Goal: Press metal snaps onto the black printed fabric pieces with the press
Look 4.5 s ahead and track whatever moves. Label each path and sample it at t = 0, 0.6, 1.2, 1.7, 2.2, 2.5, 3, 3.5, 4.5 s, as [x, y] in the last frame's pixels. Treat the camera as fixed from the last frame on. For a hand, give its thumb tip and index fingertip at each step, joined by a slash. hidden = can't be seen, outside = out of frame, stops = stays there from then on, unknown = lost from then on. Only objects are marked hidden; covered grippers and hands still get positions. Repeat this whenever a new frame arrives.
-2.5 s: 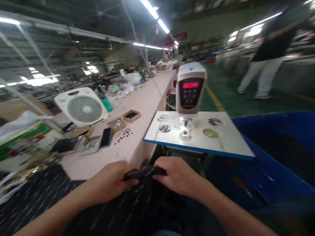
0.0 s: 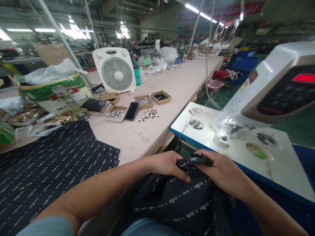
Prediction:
black printed fabric piece: [180, 193] [190, 165] [181, 168] [175, 170] [193, 207] [202, 218] [207, 235] outside [206, 232]
small black metal snap: hidden hidden [160, 115] [167, 125] [196, 186] [202, 195] [209, 204] [208, 208] hidden
left hand: [191, 183]/[187, 177] [181, 178]/[178, 172] unknown
right hand: [193, 159]/[192, 162] [166, 124]/[166, 126] [160, 115]/[160, 117] [167, 126]/[168, 128] [199, 188]/[199, 183] [209, 198]/[208, 188] [218, 207]/[211, 191] [217, 214]/[206, 196] outside/[210, 189]

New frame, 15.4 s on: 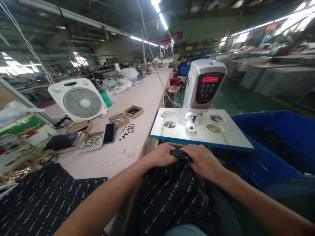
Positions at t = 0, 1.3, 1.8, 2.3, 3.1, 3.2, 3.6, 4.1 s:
black printed fabric piece: [172, 187] [191, 169] [197, 151] [199, 142] [196, 143] stops
left hand: [176, 161]/[171, 161] [193, 152]/[190, 152] [194, 132]/[193, 133] [194, 127]/[193, 127] [194, 127]/[191, 128] [194, 127]/[190, 128] [190, 126]/[187, 128] [190, 127]/[187, 129]
right hand: [188, 159]/[181, 156] [193, 147]/[197, 156] [195, 129]/[194, 134] [195, 124]/[196, 128] [194, 124]/[195, 126] stops

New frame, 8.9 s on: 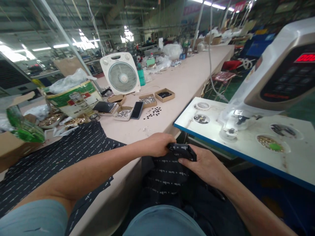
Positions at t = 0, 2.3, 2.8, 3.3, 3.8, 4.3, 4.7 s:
black printed fabric piece: [170, 174] hidden [187, 170] [192, 201] [203, 218] [204, 217] [200, 216]
small black metal snap: hidden [158, 113] [171, 135] [194, 181] [202, 192] [202, 194] hidden
right hand: [181, 159]/[180, 158] [158, 114]/[158, 116] [170, 133]/[173, 135] [196, 183]/[195, 182] [208, 195]/[206, 183] [209, 196]/[203, 186] [208, 200]/[200, 190]

